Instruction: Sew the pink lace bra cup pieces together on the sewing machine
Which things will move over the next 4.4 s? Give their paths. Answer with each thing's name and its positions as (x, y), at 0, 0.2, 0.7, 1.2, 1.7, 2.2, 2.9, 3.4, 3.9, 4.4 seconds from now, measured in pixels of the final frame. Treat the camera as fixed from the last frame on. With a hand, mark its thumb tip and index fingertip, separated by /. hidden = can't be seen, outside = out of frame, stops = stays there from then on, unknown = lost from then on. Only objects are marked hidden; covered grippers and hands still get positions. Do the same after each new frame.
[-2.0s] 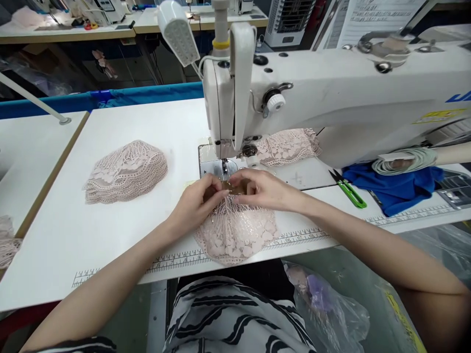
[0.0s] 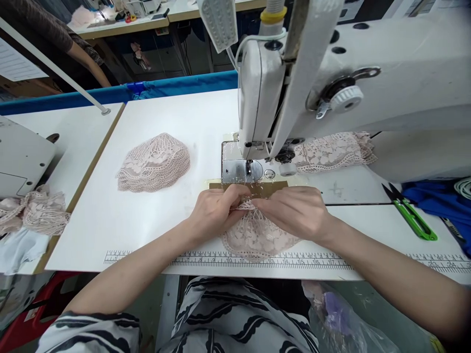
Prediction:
pink lace bra cup piece: (258, 228) (254, 231) (258, 231) (264, 221) (255, 213) (256, 208) (256, 206) (258, 203) (254, 185) (253, 175)
left hand: (248, 202)/(251, 194) (246, 203)/(259, 198) (250, 205)/(244, 209) (251, 207)/(256, 201) (249, 199)/(256, 190) (250, 197)/(255, 185) (252, 196)/(253, 182) (249, 192)/(252, 179) (241, 198)/(238, 201) (240, 179)/(231, 187)
right hand: (260, 203)/(256, 208) (262, 211)/(257, 220) (254, 196)/(253, 201) (252, 184)/(247, 181) (258, 191)/(249, 182) (257, 188)/(254, 177) (258, 187)/(257, 174) (259, 184)/(257, 175) (269, 197)/(270, 203) (272, 172)/(261, 173)

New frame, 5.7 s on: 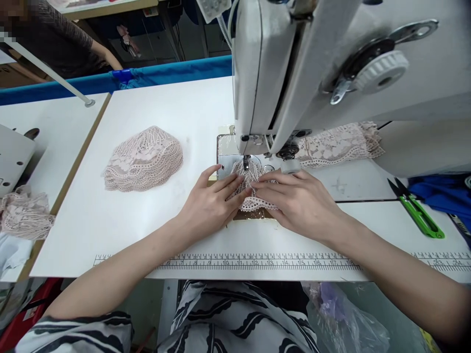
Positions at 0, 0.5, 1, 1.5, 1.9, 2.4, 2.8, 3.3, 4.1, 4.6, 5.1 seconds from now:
pink lace bra cup piece: (250, 183) (252, 178) (250, 175) (250, 173) (250, 178) (249, 171) (248, 165) (244, 164) (241, 157) (238, 153) (238, 150)
left hand: (240, 199)/(252, 190) (240, 189)/(250, 180) (237, 185)/(250, 176) (240, 175)/(238, 189) (243, 201)/(252, 193) (241, 195)/(251, 189) (242, 184)/(253, 181) (245, 198)/(253, 188) (244, 188)/(252, 179) (244, 188)/(253, 174) (245, 187)/(253, 173)
right hand: (270, 194)/(254, 196) (270, 186)/(255, 185) (266, 180)/(253, 180) (261, 178)/(255, 175) (267, 191)/(254, 193) (269, 186)/(254, 187) (268, 178)/(251, 178) (259, 187)/(249, 185) (259, 180)/(249, 176) (258, 178)/(249, 170) (257, 176)/(252, 167)

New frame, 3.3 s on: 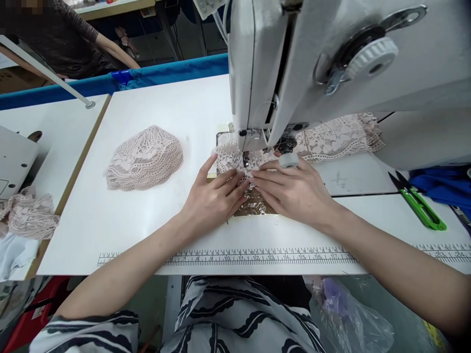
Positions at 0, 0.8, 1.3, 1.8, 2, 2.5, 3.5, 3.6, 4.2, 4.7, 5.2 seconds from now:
pink lace bra cup piece: (244, 161) (241, 154) (238, 150) (237, 147) (237, 146) (236, 144) (242, 197) (243, 198) (250, 194) (251, 193) (252, 190)
left hand: (245, 194)/(253, 184) (244, 185)/(252, 175) (244, 184)/(252, 171) (245, 183)/(253, 169) (245, 184)/(253, 170) (243, 182)/(243, 164) (236, 182)/(245, 175) (239, 185)/(246, 173) (251, 202)/(250, 174) (251, 202)/(250, 173) (252, 213)/(251, 186)
right hand: (259, 183)/(249, 181) (259, 177)/(248, 172) (258, 174)/(249, 167) (257, 173)/(251, 164) (256, 173)/(252, 165) (257, 173)/(253, 165) (261, 186)/(246, 186) (264, 184)/(249, 183) (264, 180)/(253, 169) (265, 177)/(253, 166) (266, 178)/(253, 175)

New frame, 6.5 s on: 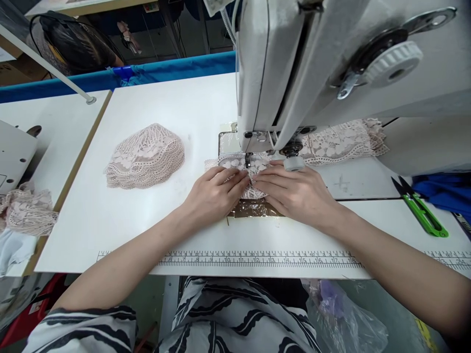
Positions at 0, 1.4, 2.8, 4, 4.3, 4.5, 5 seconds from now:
pink lace bra cup piece: (250, 176) (246, 165) (244, 157) (235, 147) (234, 146) (220, 180) (236, 218)
left hand: (241, 188)/(251, 178) (243, 193)/(251, 180) (247, 195)/(248, 178) (245, 184)/(246, 163) (238, 179)/(233, 163) (259, 228)/(249, 217) (236, 176)/(232, 174)
right hand: (265, 183)/(254, 185) (261, 184)/(250, 183) (265, 180)/(250, 176) (272, 172)/(259, 169) (275, 173)/(257, 168) (256, 194)/(238, 189) (264, 202)/(257, 213)

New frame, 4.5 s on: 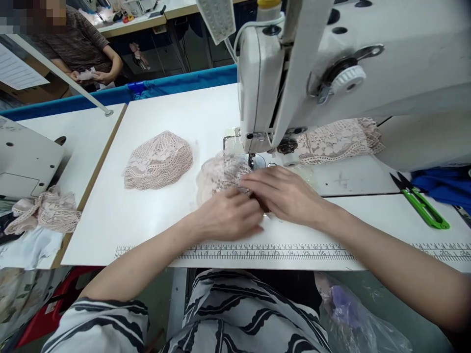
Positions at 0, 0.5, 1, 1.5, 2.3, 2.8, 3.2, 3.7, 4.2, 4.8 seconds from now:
pink lace bra cup piece: (227, 178) (242, 214) (245, 215) (245, 217) (245, 219) (244, 220) (245, 220) (246, 221) (278, 251) (272, 223)
left hand: (263, 222)/(254, 212) (241, 176)/(238, 174) (241, 181)/(240, 190) (243, 183)/(243, 192) (249, 187)/(252, 189) (248, 186)/(252, 185) (247, 186)/(251, 187) (248, 188)/(251, 189) (269, 248)/(263, 245) (254, 192)/(258, 186)
right hand: (260, 191)/(243, 186) (267, 198)/(261, 208) (265, 186)/(254, 180) (262, 190)/(256, 190) (264, 190)/(257, 189) (264, 188)/(262, 190) (264, 191)/(259, 191) (264, 192)/(257, 195) (276, 230)/(281, 235) (259, 175)/(257, 174)

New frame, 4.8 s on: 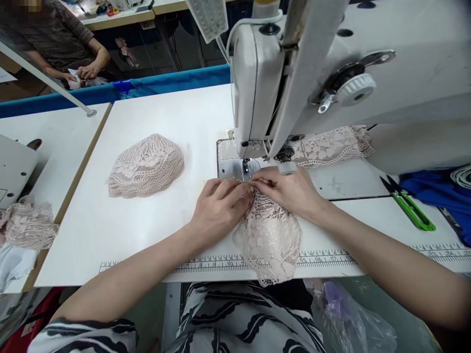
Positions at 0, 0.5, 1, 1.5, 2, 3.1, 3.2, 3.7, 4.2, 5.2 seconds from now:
pink lace bra cup piece: (268, 230) (266, 226) (268, 216) (268, 213) (269, 204) (265, 182) (263, 181) (264, 186) (257, 189) (258, 179)
left hand: (248, 199)/(253, 192) (250, 196)/(256, 185) (250, 196)/(255, 181) (251, 196)/(253, 182) (249, 194)/(251, 178) (243, 176)/(248, 182) (243, 181)/(250, 184) (247, 189)/(250, 190) (249, 203)/(252, 189) (251, 198)/(252, 181)
right hand: (253, 180)/(251, 179) (253, 190)/(254, 179) (252, 186)/(253, 172) (254, 184)/(252, 168) (258, 179)/(252, 166) (268, 173)/(262, 175) (266, 174)/(258, 173) (260, 185)/(253, 185) (263, 193)/(253, 198) (261, 184)/(251, 178)

